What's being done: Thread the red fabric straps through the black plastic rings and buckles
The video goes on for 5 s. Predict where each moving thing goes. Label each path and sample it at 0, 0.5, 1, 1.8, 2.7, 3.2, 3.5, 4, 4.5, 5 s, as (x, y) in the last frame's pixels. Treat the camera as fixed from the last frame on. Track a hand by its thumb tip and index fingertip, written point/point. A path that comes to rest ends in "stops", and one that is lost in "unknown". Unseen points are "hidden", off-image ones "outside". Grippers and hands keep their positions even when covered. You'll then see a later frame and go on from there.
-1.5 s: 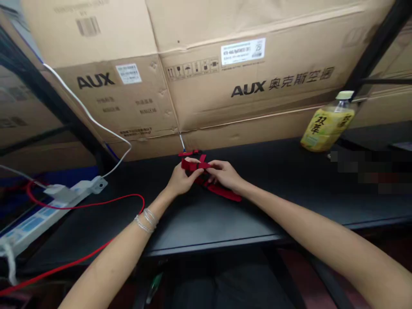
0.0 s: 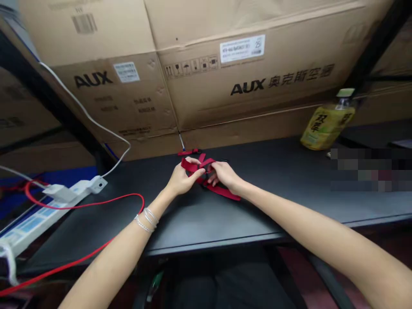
left hand: (203, 170)/(200, 166) (201, 168)/(197, 164) (201, 169)/(196, 164) (197, 163)/(193, 160) (196, 162)/(195, 159) (200, 168)/(200, 165) (200, 167)/(200, 166) (199, 166)/(200, 166) (201, 172)/(202, 168) (203, 176)/(203, 171)
right hand: (210, 161)/(207, 170) (206, 169)/(204, 169) (207, 170)/(201, 169) (211, 167)/(211, 158) (209, 170)/(209, 146) (206, 171)/(202, 167) (208, 168)/(207, 167) (206, 167)/(206, 167) (204, 176)/(207, 173) (203, 181)/(207, 176)

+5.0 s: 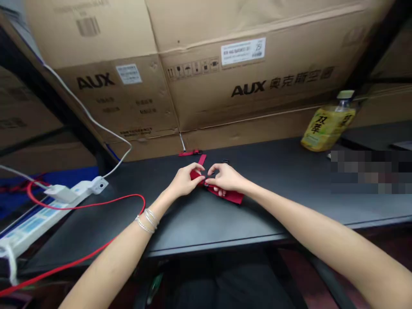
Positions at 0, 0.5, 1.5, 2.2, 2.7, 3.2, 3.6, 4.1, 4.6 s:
left hand: (204, 177)/(204, 171) (203, 177)/(203, 169) (202, 179)/(203, 171) (202, 183)/(204, 177) (201, 180)/(203, 170) (204, 185)/(206, 178) stops
right hand: (204, 182)/(208, 177) (204, 183)/(206, 179) (203, 186)/(206, 183) (203, 189)/(205, 184) (205, 190)/(209, 187) (205, 189)/(209, 188) (202, 192)/(208, 187) (203, 193)/(210, 187) (205, 192)/(211, 189)

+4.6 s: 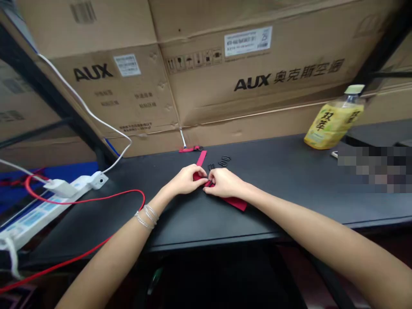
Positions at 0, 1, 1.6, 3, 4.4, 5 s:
left hand: (207, 180)/(206, 177) (199, 181)/(208, 177) (199, 184)/(207, 182) stops
right hand: (205, 189)/(211, 185) (203, 183)/(206, 179) stops

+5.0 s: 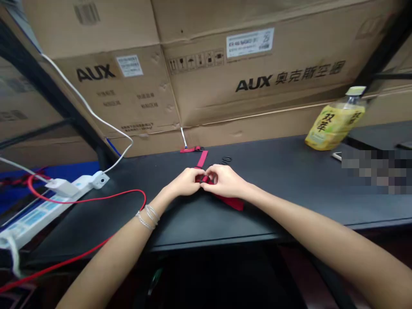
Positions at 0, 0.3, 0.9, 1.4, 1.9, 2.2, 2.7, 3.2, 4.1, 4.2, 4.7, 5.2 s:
red fabric strap assembly with black buckles: (206, 179) (206, 179) (206, 179) (206, 179) (206, 179) (206, 179) (209, 176) (202, 176) (203, 175) (203, 175) (203, 176) (201, 171)
left hand: (198, 185)/(207, 183) (198, 185)/(207, 183) (198, 185)/(207, 183) (198, 185)/(207, 183) (197, 185)/(207, 183) (197, 185)/(207, 183) (202, 181)/(213, 170) (274, 207)/(264, 195) (329, 236)/(310, 228) (335, 239)/(316, 232) (351, 252)/(322, 244) (259, 200)/(248, 198)
right hand: (204, 185)/(206, 181) (205, 186)/(206, 180) (205, 185)/(206, 180) (205, 186)/(206, 179) (205, 186)/(206, 179) (206, 186)/(206, 179) (209, 182)/(208, 182) (209, 185)/(210, 180) (215, 184)/(214, 181) (216, 184)/(215, 180) (217, 184)/(216, 181) (217, 183)/(218, 183)

